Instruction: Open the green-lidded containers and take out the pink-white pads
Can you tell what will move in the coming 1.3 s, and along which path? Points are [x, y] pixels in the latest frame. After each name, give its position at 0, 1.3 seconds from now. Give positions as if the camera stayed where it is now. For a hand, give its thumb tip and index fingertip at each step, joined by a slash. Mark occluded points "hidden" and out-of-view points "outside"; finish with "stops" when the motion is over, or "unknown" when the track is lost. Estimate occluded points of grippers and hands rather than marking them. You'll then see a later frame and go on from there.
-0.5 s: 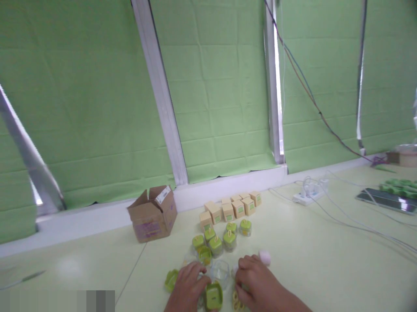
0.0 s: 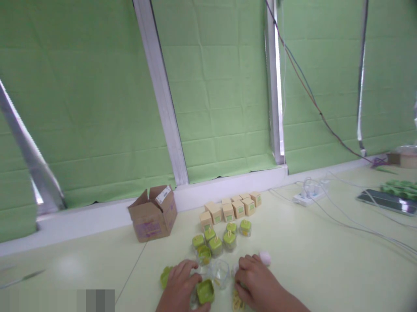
green square lid: [205, 292] [209, 300]
left hand: [199, 302]/[203, 286] [214, 291]/[215, 296]
right hand: [239, 287]/[241, 290] [238, 249]/[235, 233]

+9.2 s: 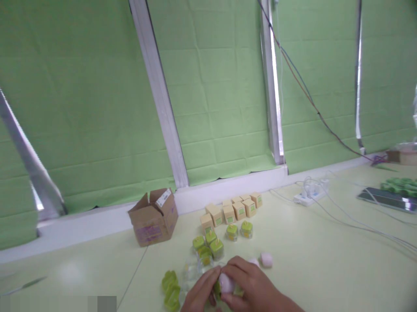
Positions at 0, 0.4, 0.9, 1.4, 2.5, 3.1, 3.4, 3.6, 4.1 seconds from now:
green square lid: [218, 287] [220, 281] [221, 282] [221, 281] [227, 296] [225, 296] [223, 290] stops
pink-white pad: [226, 283] [233, 255] [251, 246] hidden [255, 251] stops
left hand: [215, 299]/[220, 271] [210, 298]/[216, 270] [211, 298]/[217, 271] [210, 298]/[217, 272] outside/[227, 279] [217, 311]/[225, 277] [225, 308]/[223, 272] [230, 307]/[224, 273] [227, 310]/[225, 275]
right hand: [225, 300]/[219, 279] [235, 264]/[228, 249] [254, 248]/[249, 243] [252, 247]/[248, 242] [233, 294]/[234, 302] [230, 292]/[233, 302] [229, 289]/[232, 300] [228, 289]/[229, 300] [226, 290]/[230, 296]

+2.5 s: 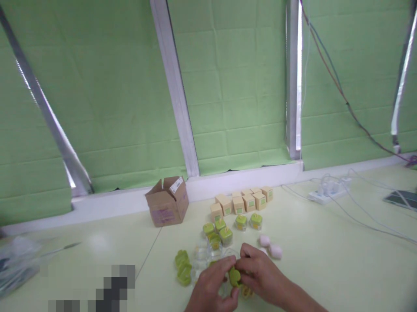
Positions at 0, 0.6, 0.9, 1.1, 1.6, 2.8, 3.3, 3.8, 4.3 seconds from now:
green square lid: [235, 276] [233, 276] [231, 271] [231, 272] [231, 273] [231, 274] [223, 271] [237, 287] [233, 289]
left hand: [226, 290]/[236, 262] [225, 288]/[234, 259] [232, 286]/[232, 255] [237, 286]/[233, 256] [234, 289]/[234, 258] [232, 287]/[233, 261] [222, 281]/[221, 260] [239, 305]/[238, 277] [230, 309]/[234, 281]
right hand: [240, 276]/[241, 282] [238, 273]/[241, 283] [237, 271]/[240, 280] [236, 270]/[237, 280] [234, 271]/[238, 277] [238, 275]/[237, 279] [246, 256]/[246, 266] [248, 273]/[250, 277] [247, 267]/[249, 271]

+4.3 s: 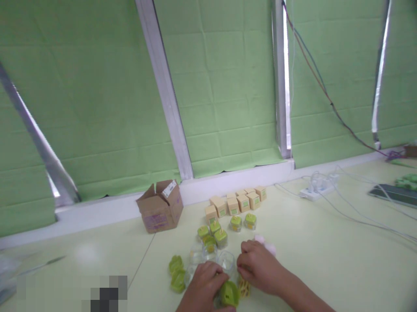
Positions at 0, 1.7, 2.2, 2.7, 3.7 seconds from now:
green square lid: [228, 295] [219, 285] [218, 283] [203, 268] [203, 268]
green square lid: [220, 235] [219, 232] [227, 227] [233, 271] [236, 262]
clear plastic jar: [222, 243] [219, 241] [227, 235] [231, 285] [221, 286]
small yellow loop handle: [220, 232] hidden [228, 224] [233, 264] hidden
left hand: outside/[230, 286] [215, 277]/[218, 271] [217, 276]/[218, 266] [230, 289]/[226, 257] [227, 298]/[225, 267]
right hand: [243, 270]/[245, 273] [218, 238]/[221, 235] [230, 238]/[226, 230] [240, 290]/[223, 260] [239, 255]/[232, 259]

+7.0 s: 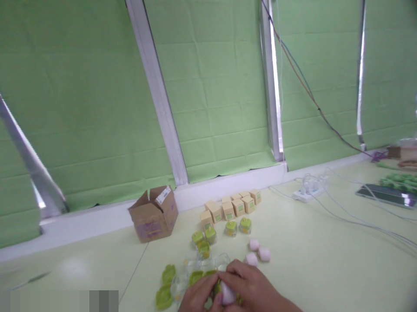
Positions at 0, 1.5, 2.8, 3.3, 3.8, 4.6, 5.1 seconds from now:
green square lid: [218, 289] [216, 281] [216, 277] [216, 279] [219, 281] [224, 283] [225, 277]
pink-white pad: [227, 294] [224, 280] [262, 254] [265, 257] [267, 270] hidden hidden
right hand: outside/[217, 281] [225, 294]/[217, 272] [260, 254]/[262, 250] [264, 263]/[267, 257] [262, 254]/[267, 258] [226, 282]/[231, 284] [225, 279]/[232, 280]

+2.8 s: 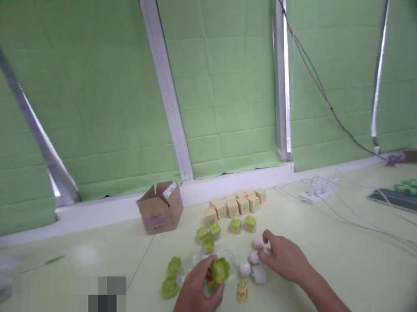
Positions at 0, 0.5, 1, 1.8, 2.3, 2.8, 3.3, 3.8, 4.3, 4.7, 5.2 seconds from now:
green square lid: [220, 270] [221, 272] [223, 274] [228, 276] [230, 271] [229, 271] [229, 270] [229, 271] [228, 271] [230, 271] [223, 272]
pink-white pad: [267, 251] [269, 254] [272, 267] hidden hidden hidden hidden hidden hidden hidden hidden
small yellow loop handle: hidden hidden hidden hidden hidden hidden hidden hidden hidden [232, 265] [252, 232]
right hand: [265, 251]/[267, 248] [268, 261]/[271, 255] [267, 251]/[271, 256] [231, 276]/[235, 278] [229, 273]/[236, 274] [230, 272]/[235, 274] [228, 270]/[236, 272] [232, 274]/[233, 272] [233, 276]/[232, 272] [239, 264]/[236, 265] [256, 231]/[250, 238]

